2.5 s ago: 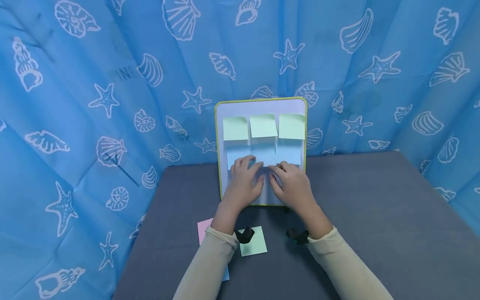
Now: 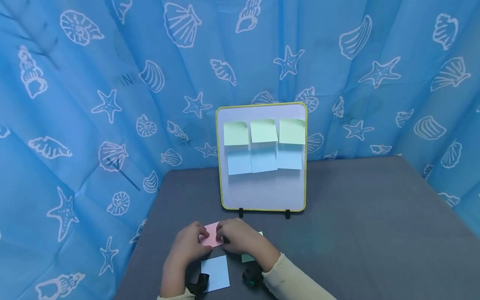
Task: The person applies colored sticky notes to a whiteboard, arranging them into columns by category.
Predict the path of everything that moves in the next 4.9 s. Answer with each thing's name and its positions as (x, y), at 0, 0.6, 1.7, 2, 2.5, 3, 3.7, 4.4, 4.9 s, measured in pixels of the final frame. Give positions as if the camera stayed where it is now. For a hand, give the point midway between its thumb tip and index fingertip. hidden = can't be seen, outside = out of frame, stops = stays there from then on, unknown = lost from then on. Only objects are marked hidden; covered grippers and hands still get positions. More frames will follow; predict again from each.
pink sticky note: (211, 234) (211, 232) (210, 233) (208, 233) (207, 230) (208, 230) (210, 228) (208, 220) (209, 212)
right hand: (224, 244) (224, 244) (221, 242) (221, 240) (222, 232) (222, 230) (223, 227) (226, 219) (229, 214)

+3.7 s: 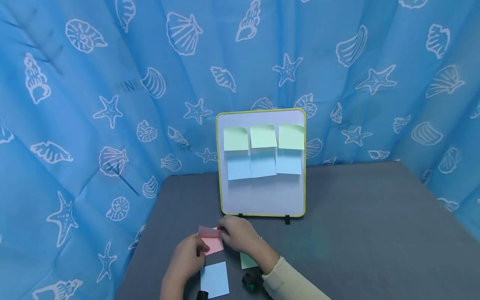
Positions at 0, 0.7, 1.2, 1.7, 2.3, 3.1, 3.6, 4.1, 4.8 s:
pink sticky note: (210, 232) (211, 225) (212, 219) (222, 201) (233, 190) (237, 192) (238, 193) (238, 196) (238, 197)
left hand: (212, 252) (211, 253) (211, 253) (212, 253) (212, 253) (216, 237) (235, 196) stops
right hand: (223, 232) (226, 224) (229, 218) (237, 205) (249, 196) (251, 198) (251, 199) (251, 204) (241, 201)

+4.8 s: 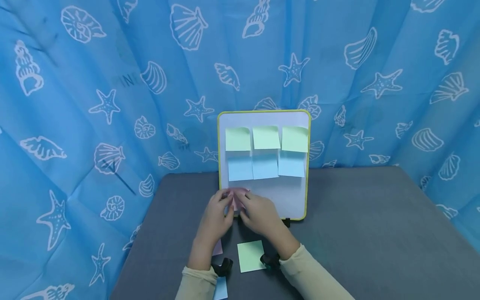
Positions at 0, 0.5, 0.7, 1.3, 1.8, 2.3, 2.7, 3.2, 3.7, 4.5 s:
left hand: (239, 199) (238, 199) (239, 201) (239, 202) (239, 202) (238, 202) (238, 203) (225, 212) (211, 241) (214, 248)
right hand: (242, 203) (239, 200) (243, 200) (254, 198) (252, 203) (249, 200) (254, 199) (237, 218) (222, 241) (222, 250)

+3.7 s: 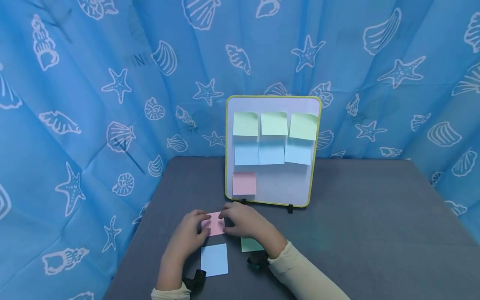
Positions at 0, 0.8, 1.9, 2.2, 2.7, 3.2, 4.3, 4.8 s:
left hand: (216, 223) (219, 230) (218, 229) (216, 227) (217, 226) (211, 226) (218, 238) (219, 234)

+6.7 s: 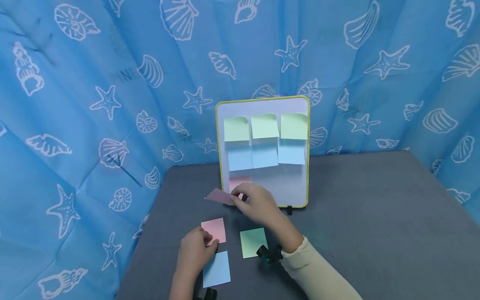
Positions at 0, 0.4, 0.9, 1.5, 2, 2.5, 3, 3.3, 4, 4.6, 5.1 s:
pink sticky note: (219, 197) (225, 197) (249, 187) (262, 173) (263, 177) (264, 176) (264, 179) (263, 178) (260, 180) (260, 179) (259, 183)
left hand: (221, 242) (220, 241) (220, 240) (218, 240) (218, 238) (218, 238) (221, 230) (234, 208) (250, 181) stops
right hand: (236, 199) (240, 200) (264, 189) (278, 180) (277, 181) (277, 181) (276, 186) (274, 187) stops

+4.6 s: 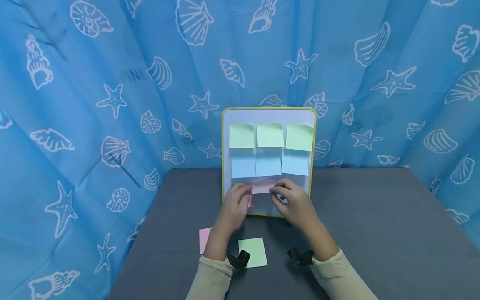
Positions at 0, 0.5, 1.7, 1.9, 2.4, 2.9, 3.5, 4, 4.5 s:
left hand: (255, 189) (256, 189) (257, 193) (257, 194) (257, 194) (258, 194) (258, 195) (258, 202) (230, 224)
right hand: (276, 194) (276, 197) (267, 199) (264, 198) (264, 198) (272, 195) (280, 193) (272, 207) (253, 227)

